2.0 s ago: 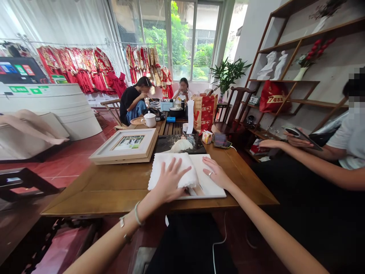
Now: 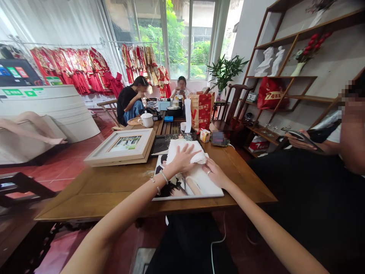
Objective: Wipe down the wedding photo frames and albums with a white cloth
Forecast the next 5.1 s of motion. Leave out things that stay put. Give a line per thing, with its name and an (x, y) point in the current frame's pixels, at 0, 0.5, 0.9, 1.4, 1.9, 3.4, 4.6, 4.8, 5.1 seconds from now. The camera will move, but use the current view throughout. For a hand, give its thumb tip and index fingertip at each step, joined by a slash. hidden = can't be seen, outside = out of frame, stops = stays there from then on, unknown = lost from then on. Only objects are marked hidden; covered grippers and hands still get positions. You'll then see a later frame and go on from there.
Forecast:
white cloth with scalloped edge: (185, 154) (181, 188) (171, 170) (165, 160) (163, 188) (179, 160) (185, 155) (185, 157) (193, 186)
left hand: (196, 163)/(201, 151) (185, 214)/(205, 186) (179, 187)/(192, 168) (175, 173)/(183, 157) (171, 213)/(188, 185) (190, 170)/(195, 156) (195, 167)/(200, 152) (196, 169)/(201, 154) (210, 211)/(209, 178)

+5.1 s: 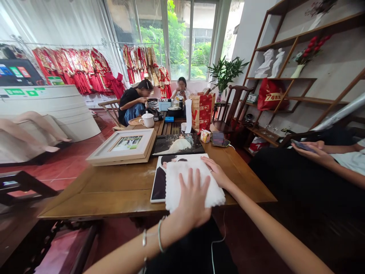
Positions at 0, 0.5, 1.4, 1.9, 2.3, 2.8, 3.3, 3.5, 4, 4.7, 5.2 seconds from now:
white cloth with scalloped edge: (193, 186) (181, 162) (189, 187) (173, 169) (170, 174) (166, 172) (166, 165) (170, 185) (173, 165) (180, 196) (180, 160)
left hand: (210, 209)/(209, 177) (182, 176)/(200, 164) (201, 211)/(210, 184) (184, 184)/(189, 164) (177, 192)/(187, 171) (179, 189)/(182, 167) (175, 172)/(180, 161) (179, 207)/(191, 184) (184, 172)/(187, 160) (190, 224)/(199, 188) (193, 169)/(193, 154)

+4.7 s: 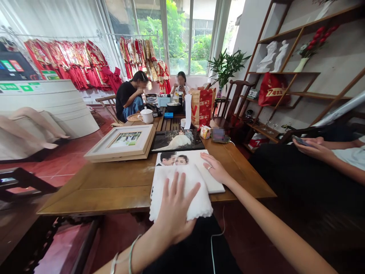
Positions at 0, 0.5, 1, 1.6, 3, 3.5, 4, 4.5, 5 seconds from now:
white cloth with scalloped edge: (180, 193) (180, 156) (195, 179) (183, 159) (165, 156) (167, 185) (167, 160) (166, 165) (170, 170)
left hand: (191, 220)/(199, 185) (194, 165)/(194, 151) (213, 199)/(211, 172) (198, 170)/(198, 154) (175, 165)/(182, 152) (177, 208)/(186, 181) (178, 168)/(182, 155) (177, 178)/(183, 161) (182, 186)/(189, 167)

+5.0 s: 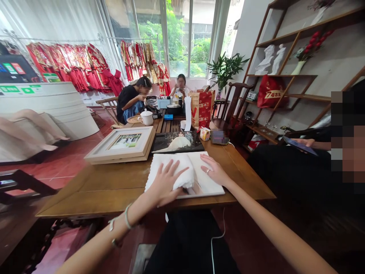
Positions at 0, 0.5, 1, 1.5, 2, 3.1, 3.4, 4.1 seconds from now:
white cloth with scalloped edge: (170, 172) (178, 156) (179, 160) (181, 166) (186, 156) (184, 154) (194, 149) (189, 182)
left hand: (182, 187)/(188, 169) (189, 165)/(191, 152) unknown

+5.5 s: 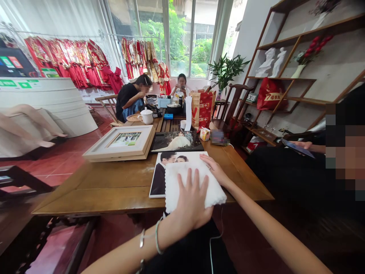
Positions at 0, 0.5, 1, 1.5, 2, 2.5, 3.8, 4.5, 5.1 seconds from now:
white cloth with scalloped edge: (193, 186) (181, 157) (188, 186) (180, 165) (181, 174) (180, 176) (175, 156) (176, 190) (168, 156)
left hand: (213, 207)/(208, 177) (194, 168)/(195, 153) (204, 212)/(206, 180) (194, 178)/(196, 161) (194, 197)/(199, 172) (193, 195)/(198, 173) (186, 166)/(190, 153) (186, 218)/(195, 182) (177, 166)/(183, 153)

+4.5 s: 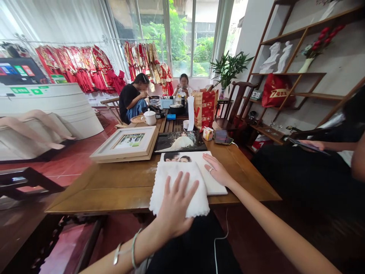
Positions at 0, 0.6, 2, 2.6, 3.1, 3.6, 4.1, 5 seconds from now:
white cloth with scalloped edge: (179, 190) (171, 156) (168, 156) (168, 181) (167, 172) (168, 154) (171, 194) (170, 166)
left hand: (190, 218)/(198, 182) (180, 166)/(186, 153) (178, 161)/(181, 149) (180, 202)/(187, 175) (179, 185)/(183, 165) (178, 160)/(180, 148) (186, 222)/(192, 187) (180, 180)/(186, 162)

